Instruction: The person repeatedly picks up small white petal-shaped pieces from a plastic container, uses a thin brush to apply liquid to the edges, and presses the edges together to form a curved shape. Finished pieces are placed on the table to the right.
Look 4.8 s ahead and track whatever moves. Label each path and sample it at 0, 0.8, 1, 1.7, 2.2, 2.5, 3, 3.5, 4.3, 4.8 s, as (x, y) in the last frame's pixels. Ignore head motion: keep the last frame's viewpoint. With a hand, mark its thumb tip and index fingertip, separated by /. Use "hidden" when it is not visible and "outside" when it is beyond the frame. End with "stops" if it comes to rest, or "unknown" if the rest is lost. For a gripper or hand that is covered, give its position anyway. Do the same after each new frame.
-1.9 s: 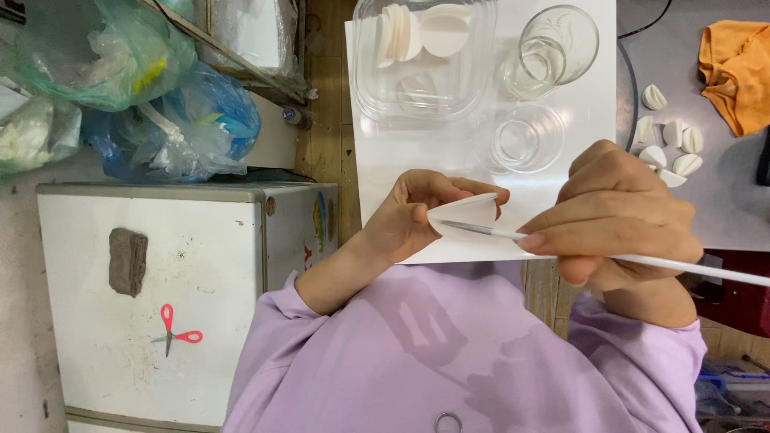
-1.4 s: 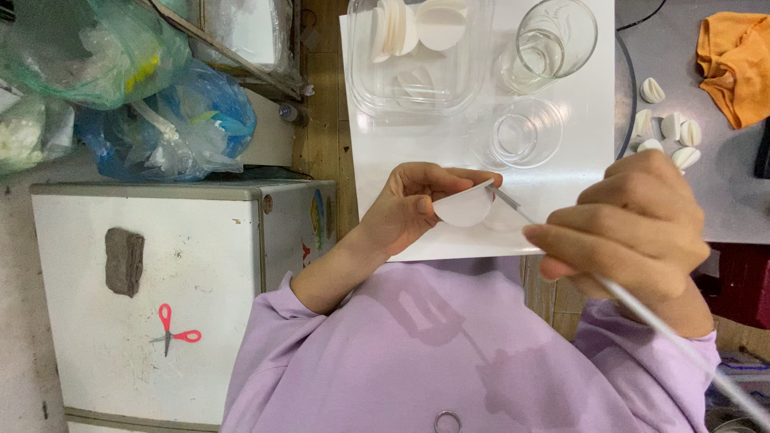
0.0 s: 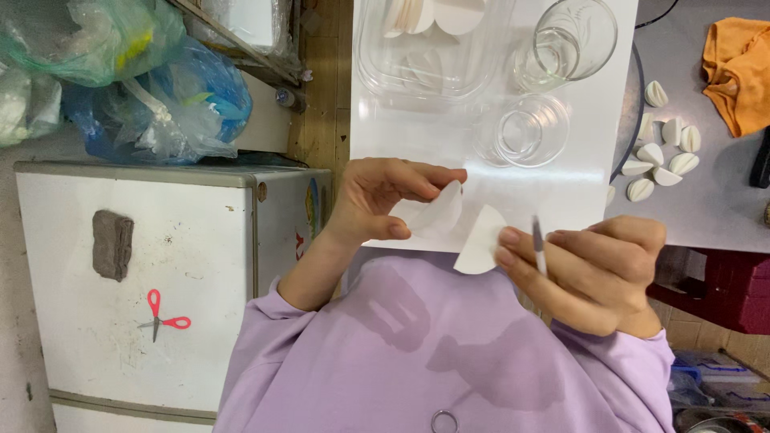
thin white brush: (540, 261) (506, 236) (528, 221) (526, 204) (626, 161) (605, 24) (612, 247) (604, 240) (551, 203) (559, 206)
white layered petal piece: (433, 213) (445, 224) (469, 210) (462, 196) (451, 183) (432, 196) (449, 188) (449, 193) (506, 225) (516, 216)
white half-round petal piece: (480, 242) (467, 225) (477, 201) hidden hidden hidden hidden hidden hidden hidden
left hand: (411, 231)/(427, 193) (440, 250)/(453, 209) (445, 225)/(463, 198) (474, 199)/(467, 189) (437, 191)/(441, 181) (424, 195)/(428, 173) (433, 182)/(446, 165) (435, 185)/(451, 168) (478, 197)/(482, 181) (444, 41)/(453, 2)
right hand: (500, 247)/(501, 251) (487, 235)/(485, 229) (496, 223)/(495, 212) (472, 198)/(489, 179) (563, 133)/(555, 101) (567, 31)/(577, 36) (575, 247)/(562, 220) (571, 236)/(553, 209) (509, 222)/(514, 211) (517, 212)/(524, 202)

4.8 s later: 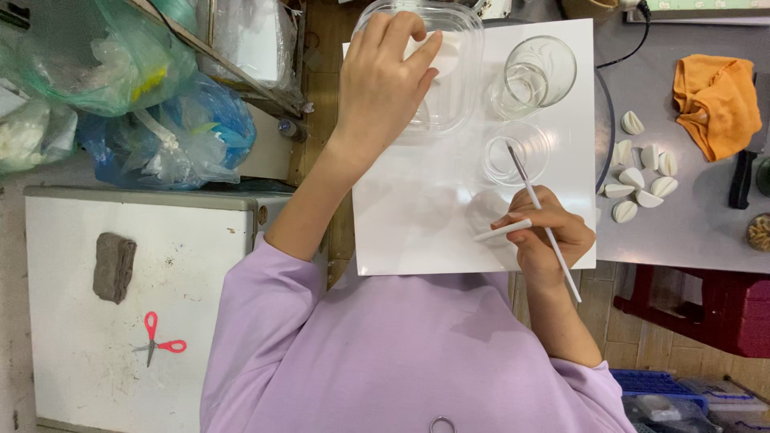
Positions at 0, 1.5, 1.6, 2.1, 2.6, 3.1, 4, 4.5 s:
thin white brush: (543, 220) (534, 219) (534, 220) (533, 220) (530, 219) (529, 216) (537, 199) (532, 198)
white layered petal piece: (503, 230) (494, 226) (494, 226) (492, 225) (489, 224) (488, 222) (478, 184) (477, 185)
left hand: (432, 71)/(439, 38) (429, 90)/(433, 70) (429, 92)/(435, 72) (429, 94)/(444, 74) (430, 98)/(445, 67) (424, 83)/(421, 79) (457, 196)/(436, 203) (463, 205)/(449, 202)
right hand: (504, 226)/(510, 216) (497, 225)/(504, 213) (497, 226)/(503, 214) (495, 224)/(500, 212) (491, 223)/(497, 212) (493, 223)/(501, 211) (487, 187)/(501, 182) (485, 184)/(499, 183)

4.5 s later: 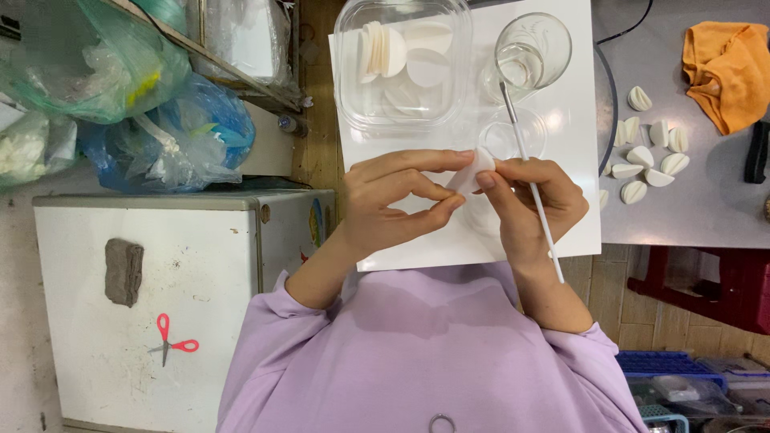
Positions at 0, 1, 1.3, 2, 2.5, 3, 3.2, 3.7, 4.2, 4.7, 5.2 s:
thin white brush: (533, 184) (500, 195) (518, 180) (518, 187) (517, 193) (543, 193) (529, 198) (544, 202) (620, 215) (758, 226) (760, 223)
white layered petal piece: (474, 174) (460, 178) (473, 187) (476, 199) (476, 211) (490, 210) (484, 213) (502, 215) (565, 226) (715, 236) (742, 223)
left hand: (460, 196)/(445, 194) (463, 180)/(448, 169) (472, 217)/(471, 164) (486, 229)/(473, 176) (465, 202)/(464, 191) (487, 233)/(496, 175) (480, 252)/(490, 179) (490, 256)/(502, 195) (569, 264)/(584, 209) (720, 274)/(749, 223) (761, 254)/outside
right hand: (483, 173)/(498, 171) (455, 187)/(470, 168) (481, 182)/(486, 170) (488, 189)/(489, 178) (484, 204)/(482, 191) (518, 243)/(523, 196) (504, 234)/(518, 205) (525, 245)/(529, 206) (579, 253)/(597, 220) (731, 258)/(731, 232) (749, 235)/(731, 227)

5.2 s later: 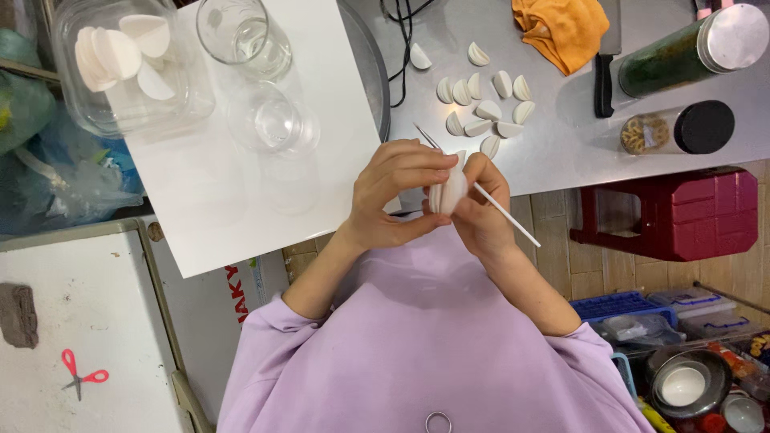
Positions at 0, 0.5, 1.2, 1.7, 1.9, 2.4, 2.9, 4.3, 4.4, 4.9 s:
thin white brush: (478, 186) (541, 143) (327, 170) (230, 181) (233, 175) (227, 186) (232, 191) (262, 167) (258, 167) (270, 168)
white layered petal piece: (448, 191) (517, 135) hidden hidden hidden hidden hidden hidden hidden hidden
thin white petal piece: (154, 83) (154, 83) (178, 135) (195, 171) (210, 169) (204, 181) (208, 186) (209, 178) (210, 178) (226, 188)
left hand: (458, 218)/(444, 173) (338, 209)/(296, 169) (135, 89)/(118, 51) (150, 176)/(124, 168) (125, 145)/(83, 101) (113, 114)/(51, 57) (99, 64)/(57, 50) (142, 178)/(128, 159) (147, 180)/(133, 154) (159, 196)/(155, 166)
right hand: (460, 200)/(467, 192) (515, 125)/(536, 125) (302, 172)/(307, 142) (206, 178)/(190, 157) (209, 171)/(195, 161) (206, 184)/(195, 175) (210, 187)/(197, 177) (229, 174)/(225, 156) (227, 176)/(221, 157) (247, 172)/(235, 168)

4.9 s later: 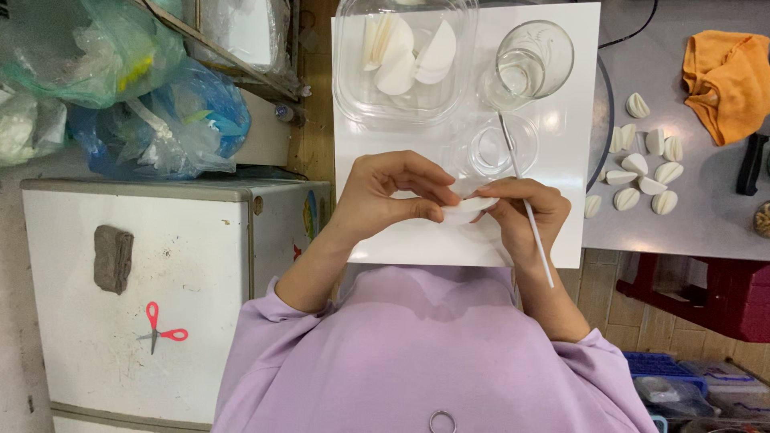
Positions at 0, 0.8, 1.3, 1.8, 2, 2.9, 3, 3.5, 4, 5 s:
thin white brush: (526, 201) (521, 202) (532, 199) (538, 200) (531, 201) (532, 199) (529, 201) (539, 193) (530, 193) (509, 191)
thin white petal piece: (469, 209) (474, 228) (479, 213) (488, 216) (487, 229) (480, 210) (480, 212) (478, 200) (475, 197) (480, 215)
translucent white petal piece: hidden hidden hidden hidden hidden hidden (447, 198) (396, 86) stops
left hand: (441, 213)/(445, 182) (442, 233)/(463, 195) (444, 198)/(447, 189) (464, 226)/(468, 215) (461, 227)/(466, 215) (458, 208)/(462, 200) (462, 211)/(465, 197) (409, 111)/(392, 97) (456, 184)/(474, 164) (444, 200)/(462, 190)
right hand: (488, 197)/(485, 191) (483, 207)/(486, 206) (497, 200)/(499, 196) (502, 200)/(500, 192) (495, 206)/(498, 207) (491, 199)/(495, 186) (488, 202)/(493, 186) (497, 196)/(511, 188) (501, 201)/(496, 185) (523, 202)/(501, 204)

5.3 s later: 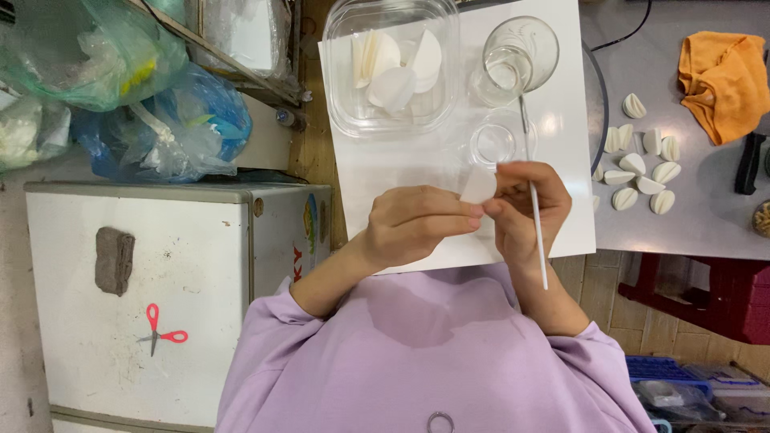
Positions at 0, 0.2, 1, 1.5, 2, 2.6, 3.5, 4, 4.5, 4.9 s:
thin white brush: (534, 194) (544, 194) (563, 222) (558, 232) (550, 234) (517, 203) (515, 197) (505, 203) (514, 209) (511, 210)
thin white petal piece: (478, 186) (481, 194) (470, 228) (460, 224) (456, 219) (475, 237) (468, 230) (473, 236) (471, 237) (467, 234)
left hand: (468, 220)/(469, 220) (466, 224)/(463, 193) (443, 249)/(465, 208) (446, 234)/(464, 201) (437, 228)/(460, 192) (466, 263)/(456, 198) (456, 251)/(462, 204) (453, 272)/(459, 226) (440, 274)/(462, 226) (439, 255)/(456, 220)
right hand: (491, 198)/(497, 186) (492, 195)/(504, 184) (475, 222)/(500, 217) (463, 233)/(491, 231) (483, 223)/(504, 227) (457, 208)/(493, 197) (482, 236)/(491, 206) (463, 226)/(478, 218) (457, 262)/(479, 223) (458, 265)/(477, 220)

